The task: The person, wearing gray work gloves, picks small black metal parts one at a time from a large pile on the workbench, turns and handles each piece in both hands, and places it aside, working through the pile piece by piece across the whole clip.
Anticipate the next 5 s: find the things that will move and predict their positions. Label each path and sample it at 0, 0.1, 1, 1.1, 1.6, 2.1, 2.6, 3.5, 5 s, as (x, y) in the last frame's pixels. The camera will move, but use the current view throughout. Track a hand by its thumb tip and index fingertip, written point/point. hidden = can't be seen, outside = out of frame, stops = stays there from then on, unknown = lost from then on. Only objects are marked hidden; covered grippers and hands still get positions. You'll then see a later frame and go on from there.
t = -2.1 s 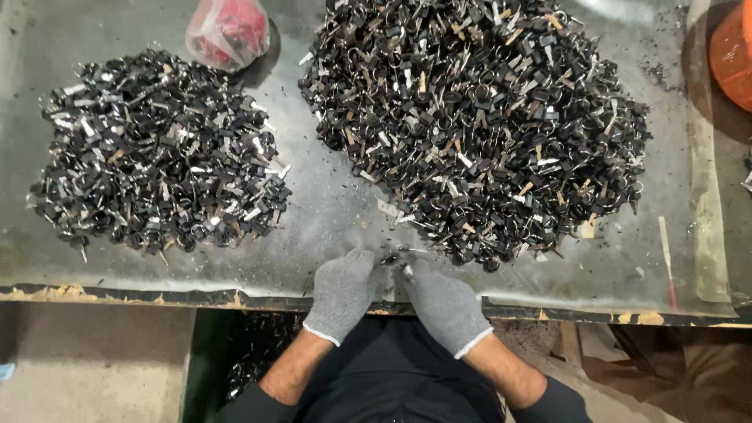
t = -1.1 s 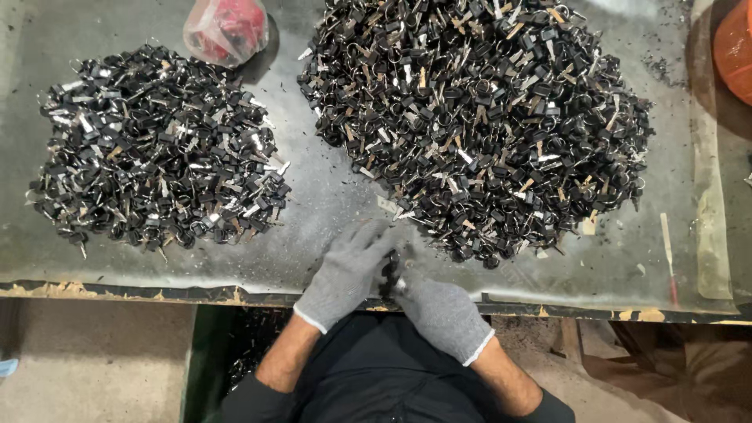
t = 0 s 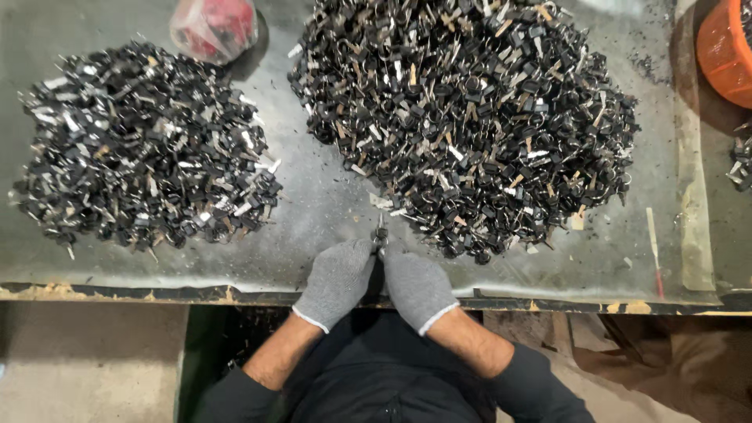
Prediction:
left hand: (369, 258)/(369, 251) (372, 257)/(368, 249) (377, 255)/(370, 248) (376, 255)/(370, 247) (373, 259)/(372, 245) (371, 258)/(371, 243) (374, 260)/(375, 243) (373, 266)/(364, 230) (364, 260)/(372, 245)
right hand: (392, 261)/(395, 247) (407, 267)/(399, 229) (406, 266)/(409, 235) (407, 267)/(404, 253) (406, 264)/(410, 250) (399, 262)/(404, 255) (396, 272)/(409, 234) (393, 269)/(382, 234) (387, 259)/(403, 232)

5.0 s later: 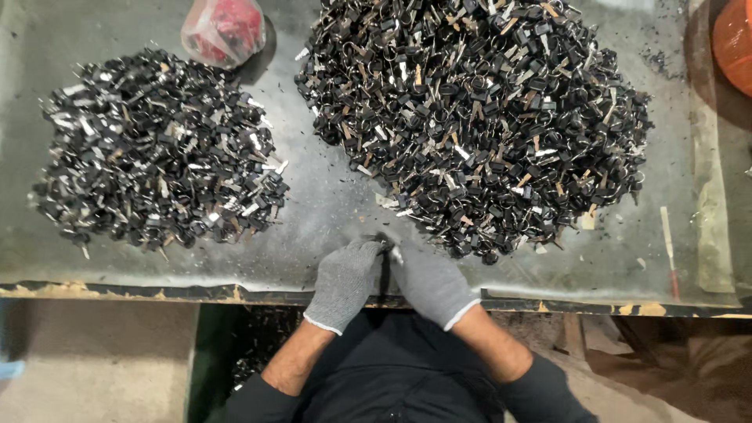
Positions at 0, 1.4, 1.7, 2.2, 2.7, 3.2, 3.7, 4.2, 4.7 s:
left hand: (371, 261)/(379, 245) (377, 266)/(373, 270) (377, 263)/(371, 260) (375, 269)/(377, 260) (376, 263)/(372, 263) (375, 263)/(369, 270) (376, 271)/(371, 271) (372, 259)/(372, 253) (373, 269)/(376, 258)
right hand: (394, 259)/(410, 233) (392, 270)/(401, 267) (403, 281)/(405, 246) (412, 265)/(421, 236) (397, 264)/(409, 234) (404, 272)/(412, 264) (395, 280)/(399, 271) (386, 268)/(396, 251) (407, 263)/(416, 223)

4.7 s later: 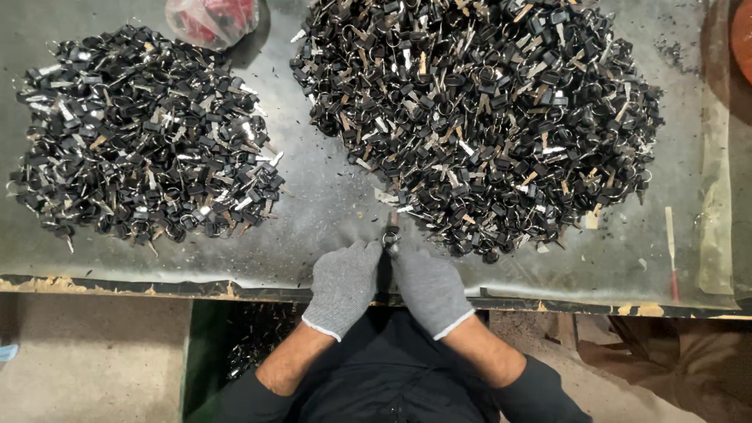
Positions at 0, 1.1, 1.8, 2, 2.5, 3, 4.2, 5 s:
black-headed keys on a ring: hidden hidden hidden (392, 204) (394, 232) (395, 242) stops
left hand: (371, 263)/(374, 252) (369, 263)/(374, 248) (387, 211)/(391, 190) (391, 217)/(392, 197) (378, 252)/(378, 224) (377, 259)/(382, 243) (375, 256)/(379, 231) (377, 259)/(373, 255)
right hand: (405, 258)/(415, 217) (407, 257)/(414, 247) (397, 262)/(415, 214) (402, 276)/(415, 253) (401, 278)/(411, 240) (402, 266)/(413, 229) (405, 258)/(411, 238) (402, 266)/(406, 249)

